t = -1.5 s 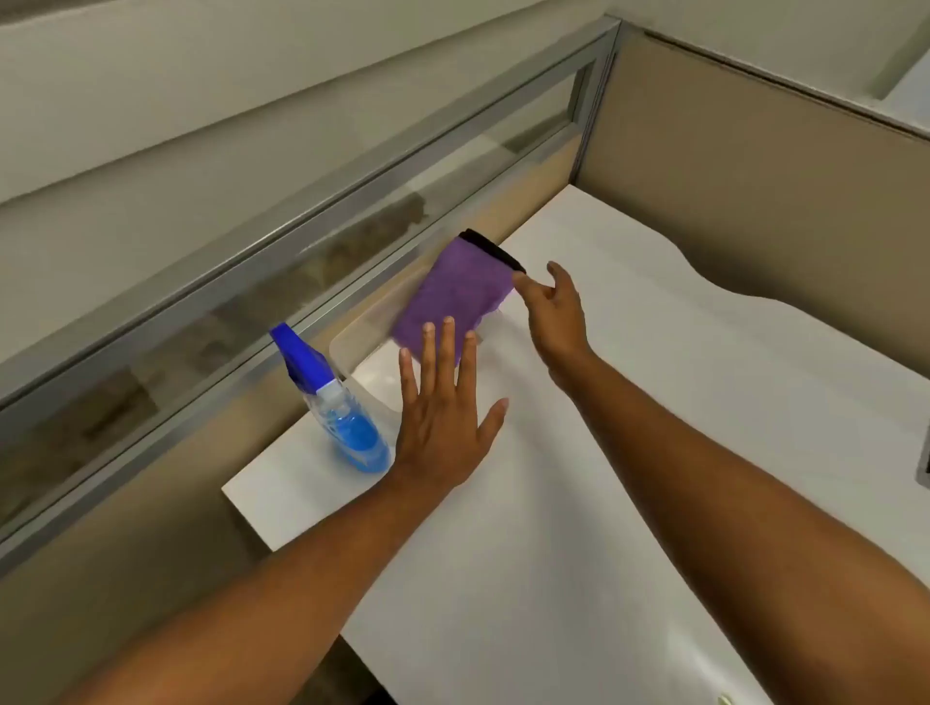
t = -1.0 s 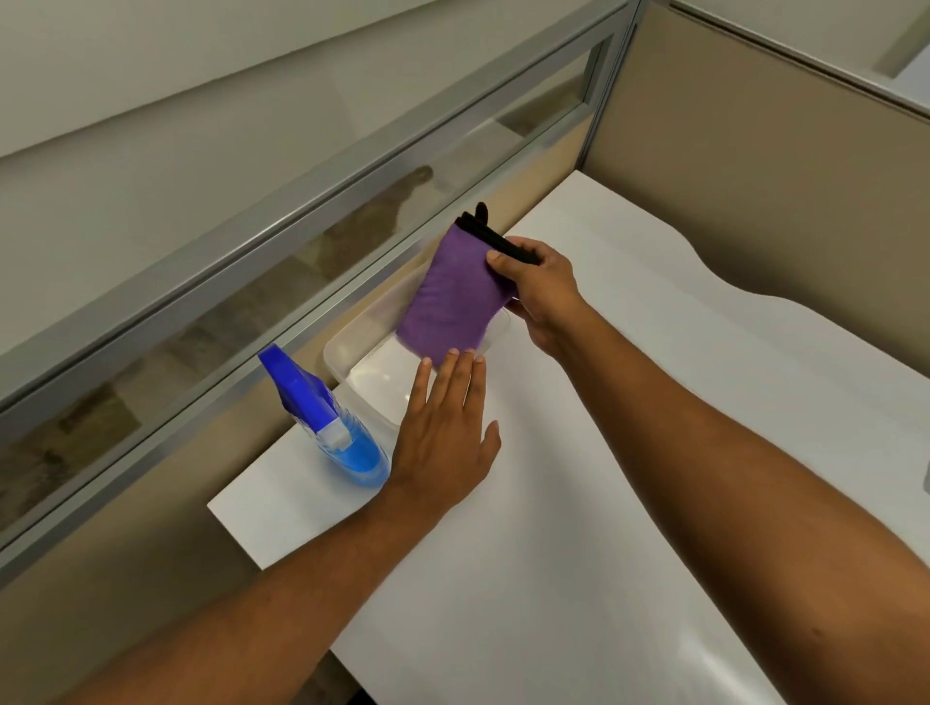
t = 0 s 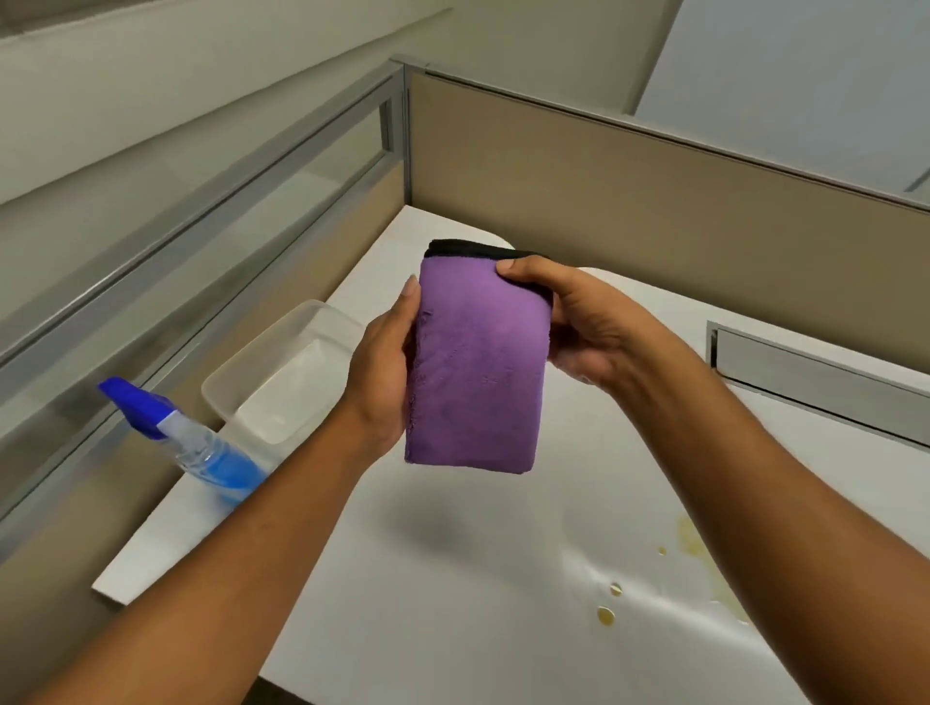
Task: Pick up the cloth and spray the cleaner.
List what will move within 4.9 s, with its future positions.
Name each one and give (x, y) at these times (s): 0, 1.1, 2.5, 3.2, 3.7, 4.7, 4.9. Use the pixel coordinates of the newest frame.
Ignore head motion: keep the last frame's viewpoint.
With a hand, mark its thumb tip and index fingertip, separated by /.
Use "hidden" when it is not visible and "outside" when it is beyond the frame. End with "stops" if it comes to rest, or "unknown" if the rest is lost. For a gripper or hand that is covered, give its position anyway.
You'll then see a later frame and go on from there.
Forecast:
purple cloth with black trim: (478, 358) (551, 422) (470, 421) (542, 428) (573, 442) (578, 437) (576, 436)
spray bottle of blue cleaner: (193, 443) (193, 443) (236, 459) (403, 489) (445, 486) (486, 498) (511, 526)
left hand: (415, 282)/(465, 292) (480, 346)/(488, 354) (265, 437)/(243, 402) (505, 441)/(475, 446) (527, 423)/(509, 440) (540, 469)/(522, 482) (565, 492)/(541, 497)
right hand: (497, 273)/(491, 276) (582, 342)/(478, 370) (497, 338)/(410, 370) (566, 354)/(486, 366) (603, 369)/(522, 371) (612, 364)/(515, 367) (610, 362)/(510, 368)

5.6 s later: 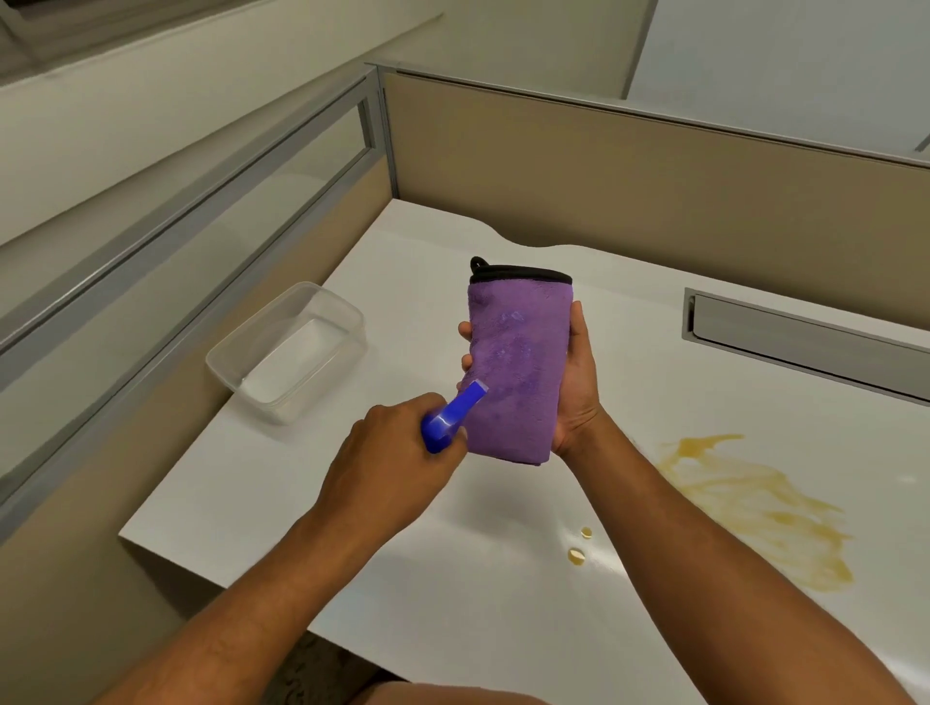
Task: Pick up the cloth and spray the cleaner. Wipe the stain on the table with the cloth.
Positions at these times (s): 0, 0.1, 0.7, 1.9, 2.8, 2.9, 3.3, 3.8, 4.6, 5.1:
purple cloth with black trim: (516, 365) (514, 365) (483, 373) (778, 502) (645, 515) (647, 511) (733, 513) (619, 485) (632, 506) (743, 575)
spray bottle of blue cleaner: (418, 458) (384, 454) (215, 427) (300, 459) stops
left hand: (463, 426)/(443, 438) (437, 413)/(420, 419) (212, 376)/(227, 374) (535, 407)/(530, 376) (530, 405)/(530, 374) (530, 404)/(530, 372) (530, 404)/(531, 372) (535, 410)/(530, 371) (534, 410)/(530, 372) (541, 429)/(548, 391)
right hand: (553, 302)/(467, 317) (551, 302)/(468, 315) (503, 307)/(433, 329) (852, 452)/(730, 427) (608, 520)/(628, 479) (612, 512)/(626, 470) (700, 498)/(718, 469) (589, 468)/(603, 437) (597, 489)/(612, 456) (714, 542)/(740, 518)

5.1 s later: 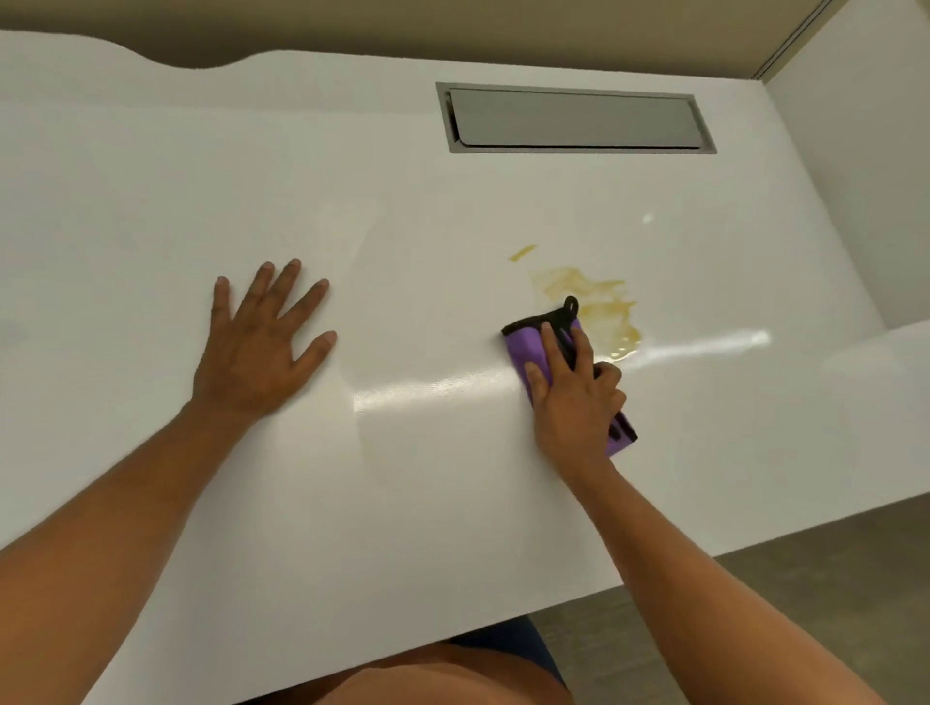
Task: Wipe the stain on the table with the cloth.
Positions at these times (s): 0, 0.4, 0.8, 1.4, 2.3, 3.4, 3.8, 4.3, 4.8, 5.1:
purple cloth with black trim: (567, 381) (510, 400) (617, 353) (639, 410) (588, 285) (541, 451) (439, 373) (434, 349) (443, 337) (581, 412)
left hand: (327, 333)/(317, 280) (338, 344)/(318, 277) (353, 381)/(334, 290) (354, 379)/(335, 289) (355, 379)/(328, 280) (342, 354)/(324, 284) (319, 330)/(323, 285) (322, 331)/(317, 280) (317, 329)/(315, 279) (335, 338)/(314, 276)
right hand: (537, 365)/(553, 329) (476, 407)/(478, 366) (593, 329)/(618, 305) (613, 394)/(630, 360) (563, 265)/(577, 235) (508, 465)/(498, 423) (400, 380)/(391, 336) (394, 354)/(387, 314) (407, 340)/(405, 300) (548, 421)/(546, 385)

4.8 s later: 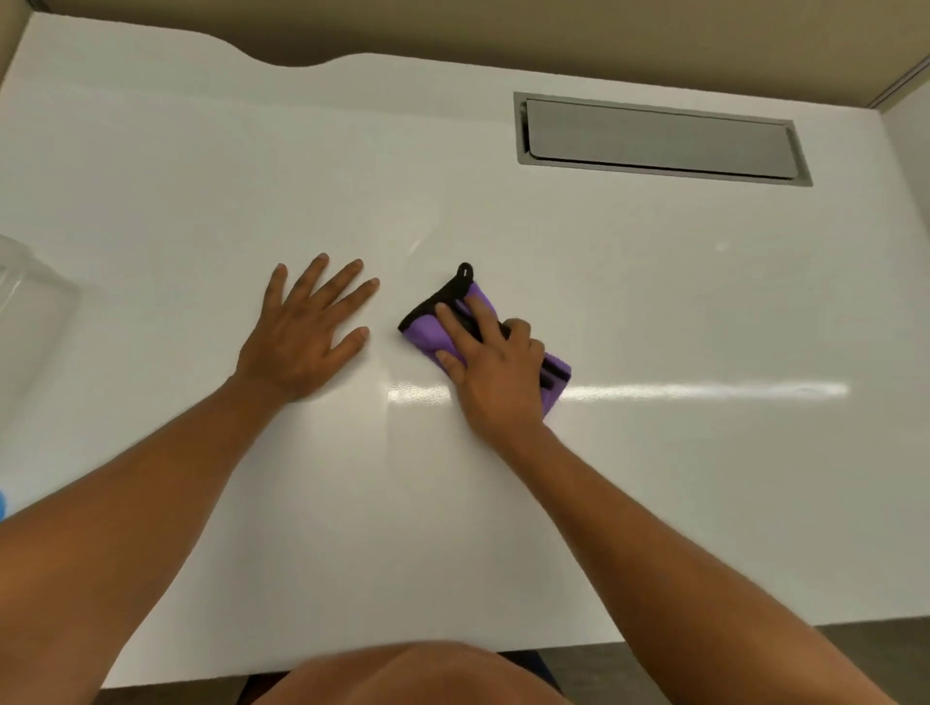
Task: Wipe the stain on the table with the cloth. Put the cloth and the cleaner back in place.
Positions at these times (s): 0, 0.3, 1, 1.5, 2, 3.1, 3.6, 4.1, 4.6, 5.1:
purple cloth with black trim: (484, 349) (623, 450) (492, 427) (575, 291) (539, 472) (506, 419) (503, 454) (369, 447) (9, 459) outside
left hand: (362, 326)/(367, 276) (377, 337)/(367, 273) (380, 342)/(370, 273) (383, 340)/(369, 273) (382, 341)/(369, 273) (381, 342)/(370, 274) (388, 350)/(399, 362) (313, 368)/(359, 353) (54, 352)/(101, 315) outside
right hand: (448, 348)/(451, 307) (581, 452)/(585, 413) (461, 434)/(459, 391) (543, 276)/(559, 240) (511, 486)/(499, 439) (463, 423)/(451, 378) (499, 364)/(454, 388) (409, 329)/(349, 368) (140, 354)/(140, 340) outside

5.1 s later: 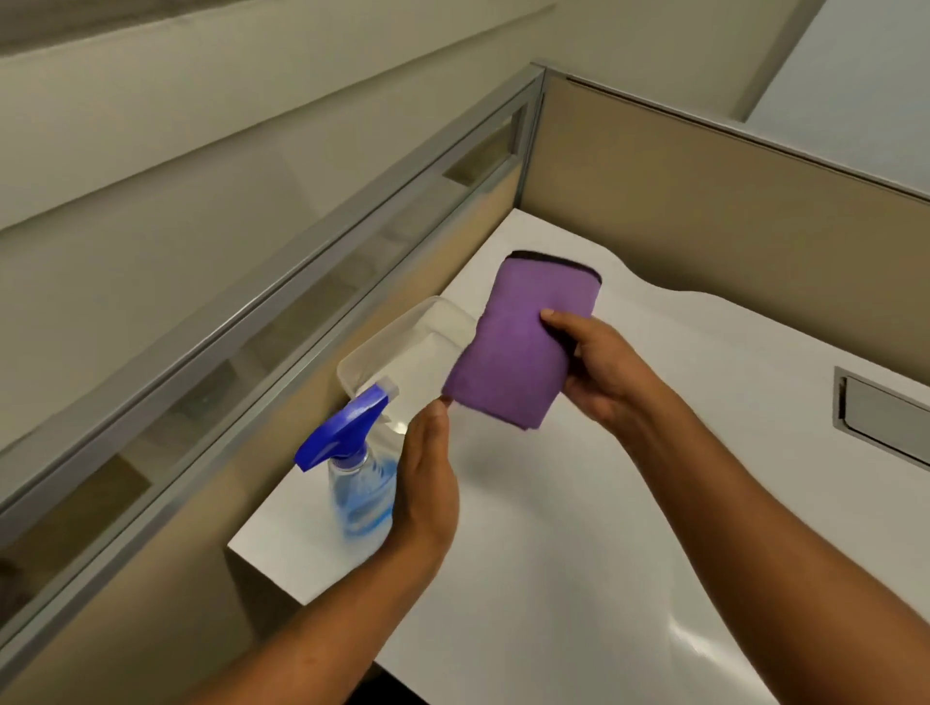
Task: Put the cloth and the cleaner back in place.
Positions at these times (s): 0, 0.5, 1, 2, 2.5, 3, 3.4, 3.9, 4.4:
purple cloth with black trim: (525, 339) (457, 289) (434, 280) (445, 305) (420, 307) stops
spray bottle of blue cleaner: (356, 468) (356, 468) (356, 468) (356, 468) (356, 468) (374, 393) (428, 268) (414, 325) (409, 339)
left hand: (434, 409)/(443, 386) (461, 423)/(413, 406) (492, 424)/(431, 390) (499, 450)/(448, 398) (386, 545)/(332, 557) (380, 457)/(356, 410) (424, 337)/(385, 264) (424, 366)/(391, 319) (423, 380)/(380, 313)
right hand: (536, 316)/(532, 312) (465, 280)/(476, 271) (441, 278)/(452, 268) (481, 275)/(518, 277) (377, 507)/(350, 435) (342, 418)/(348, 358) (395, 272)/(430, 238) (389, 325)/(422, 294) (389, 345)/(420, 309)

